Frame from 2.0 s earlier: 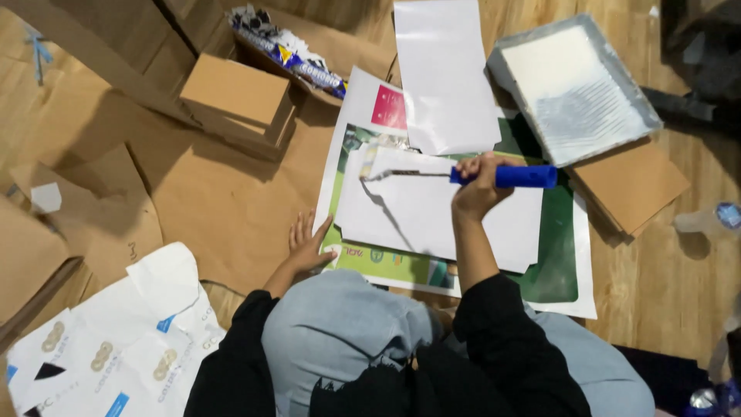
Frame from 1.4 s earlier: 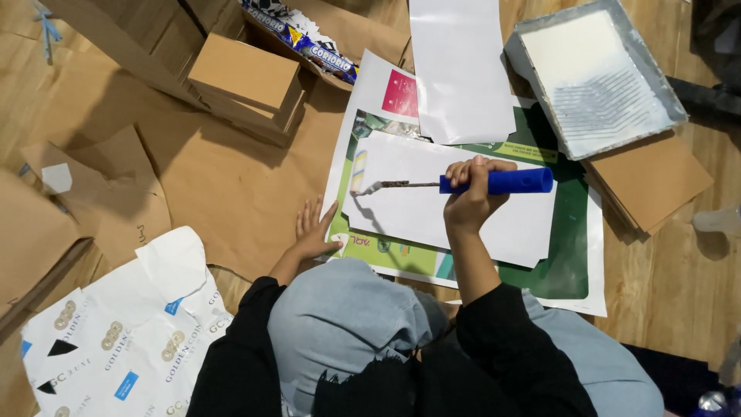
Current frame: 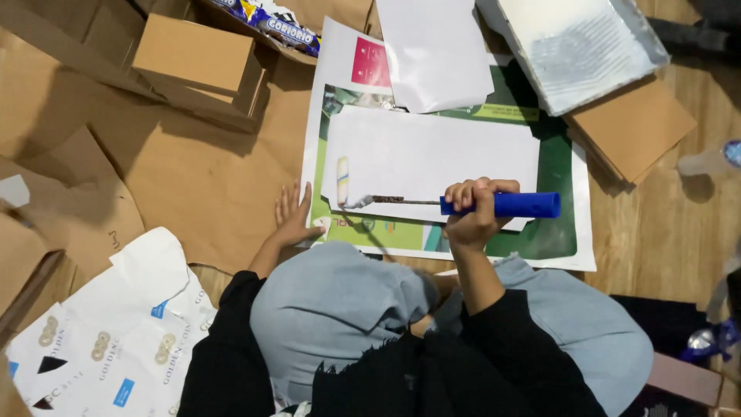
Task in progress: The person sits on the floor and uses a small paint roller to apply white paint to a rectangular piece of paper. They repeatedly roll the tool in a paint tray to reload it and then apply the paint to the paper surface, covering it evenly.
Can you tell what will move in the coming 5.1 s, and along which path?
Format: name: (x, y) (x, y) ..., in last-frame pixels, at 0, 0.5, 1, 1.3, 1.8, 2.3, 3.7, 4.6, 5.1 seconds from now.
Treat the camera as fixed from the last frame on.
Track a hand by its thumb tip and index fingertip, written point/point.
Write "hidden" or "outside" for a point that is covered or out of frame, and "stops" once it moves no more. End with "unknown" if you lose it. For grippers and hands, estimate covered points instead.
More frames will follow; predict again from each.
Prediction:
small paint roller with blue handle: (447, 204) (587, 203) (599, 154) (620, 124) (671, 154) (690, 180) (515, 228) (428, 206) (429, 176)
right hand: (485, 180)/(496, 188) (629, 173)/(648, 182) (640, 116)/(667, 122) (677, 98)/(670, 112) (730, 140)/(732, 147) outside (556, 207)/(560, 224) (458, 179)/(469, 189) (454, 147)/(464, 162)

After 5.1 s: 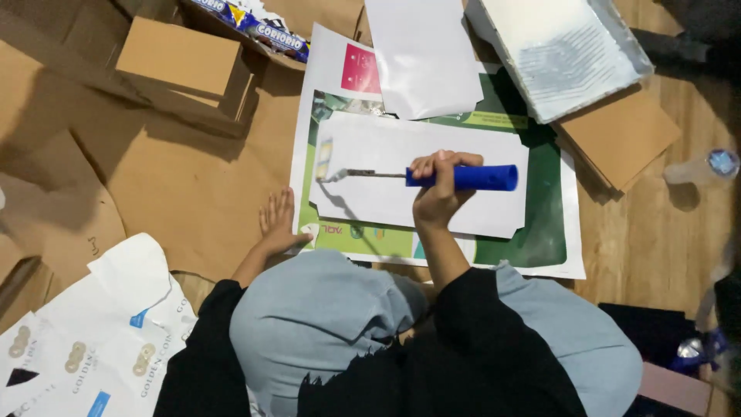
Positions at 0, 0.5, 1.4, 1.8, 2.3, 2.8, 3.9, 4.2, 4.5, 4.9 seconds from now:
small paint roller with blue handle: (413, 177) (405, 143) (614, 174) (636, 181) (609, 238) (661, 242) (618, 136) (560, 146) (534, 155) (534, 155)
stack of flat brown cardboard pieces: (619, 137) (619, 137) (619, 137) (619, 137) (619, 137) (619, 137) (619, 137) (619, 137) (619, 137) (638, 115)
right hand: (438, 148)/(448, 163) (434, 108)/(441, 124) (677, 143)/(665, 159) (711, 165)/(696, 176) (663, 218)/(665, 236) (723, 220)/(722, 237) (600, 160)/(609, 146) (546, 193)/(546, 156) (550, 177)/(550, 143) (619, 220)/(617, 184)

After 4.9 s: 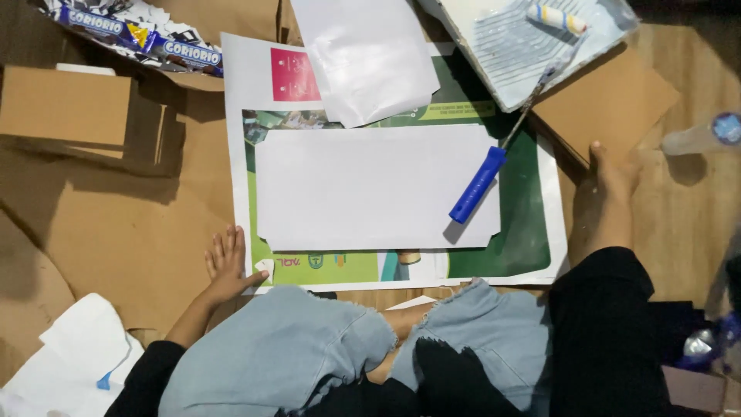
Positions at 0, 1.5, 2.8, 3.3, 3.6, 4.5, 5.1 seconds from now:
small paint roller with blue handle: (498, 154) (525, 146) (511, 124) (532, 105) (547, 115) (557, 136) (557, 105)
stack of flat brown cardboard pieces: (607, 107) (574, 174) stops
left hand: (268, 273)/(238, 228) (277, 270)/(260, 234) stops
right hand: (600, 224)/(597, 179) (483, 182)/(495, 182) (492, 163)/(503, 147) (518, 140)/(525, 132) (551, 144)/(555, 141) (573, 163)/(575, 156) (542, 139)/(546, 133)

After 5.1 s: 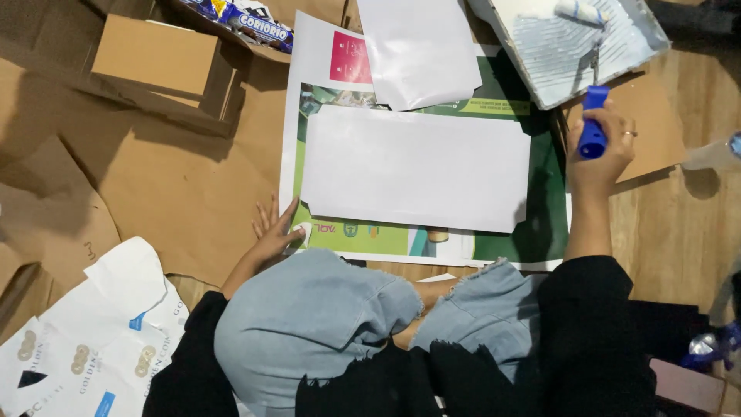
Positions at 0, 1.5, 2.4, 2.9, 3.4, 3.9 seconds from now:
small paint roller with blue handle: (597, 94) (548, 112) (546, 105) (550, 111) (690, 209) (548, 192)
right hand: (583, 120)/(588, 114) (515, 142)/(525, 133) (519, 142)/(528, 128) (526, 144)/(534, 129) (674, 154)/(688, 156) (608, 156)/(612, 167)

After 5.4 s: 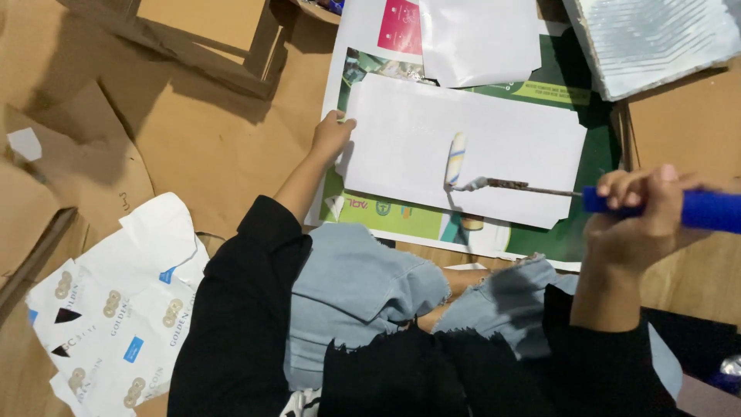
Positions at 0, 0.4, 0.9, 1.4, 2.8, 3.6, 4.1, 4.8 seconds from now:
small paint roller with blue handle: (589, 198) (570, 207) (566, 208) (503, 194) outside outside (718, 155) (717, 151)
white paper sheet with notched corners: (462, 151) (458, 148) (463, 148) (461, 146) (453, 146) (452, 149) (413, 89) outside
left hand: (351, 121)/(342, 116) (339, 176)/(348, 116) (340, 169)/(355, 118) (340, 145)/(342, 137) (331, 144)/(332, 143) (342, 120)/(340, 120) unknown
right hand: (648, 169)/(656, 195) (627, 176)/(642, 194) (621, 176)/(620, 203) (555, 164)/(564, 180) outside unknown

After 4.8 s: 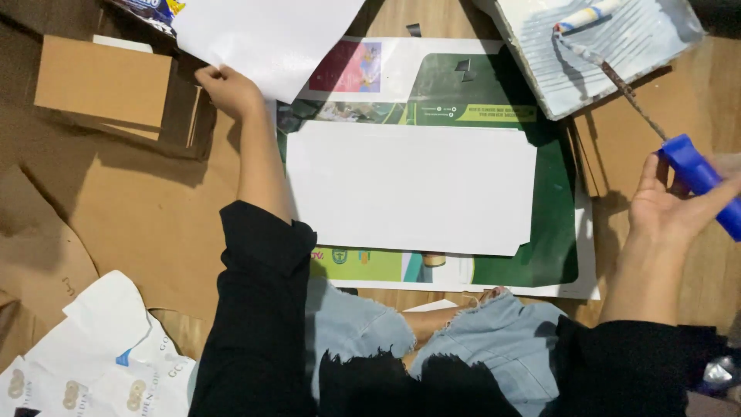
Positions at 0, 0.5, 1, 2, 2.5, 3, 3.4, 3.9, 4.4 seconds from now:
small paint roller with blue handle: (675, 148) (658, 126) (546, 105) (649, 178) (653, 246) (493, 228) (534, 192) (393, 142) (452, 115)
white paper sheet with notched corners: (272, 25) (265, 72) stops
white paper sheet with notched corners: (411, 189) (411, 189) (410, 189) (405, 197) (401, 197) (394, 198) stops
left hand: (217, 71)/(222, 74) (289, 159)/(277, 133) (302, 204)/(320, 184) (299, 215)/(309, 201) (313, 223)/(313, 199) (302, 218)/(307, 204) (302, 209)/(310, 200) (292, 206)/(301, 205) (292, 202)/(303, 198)
right hand: (738, 173)/(704, 168) (693, 149)/(699, 140) (526, 141)/(528, 131) (633, 176)/(651, 168) outside/(723, 232) (542, 197)/(563, 210) (586, 159)/(606, 171) (425, 91)/(452, 95) (494, 66)/(512, 74)

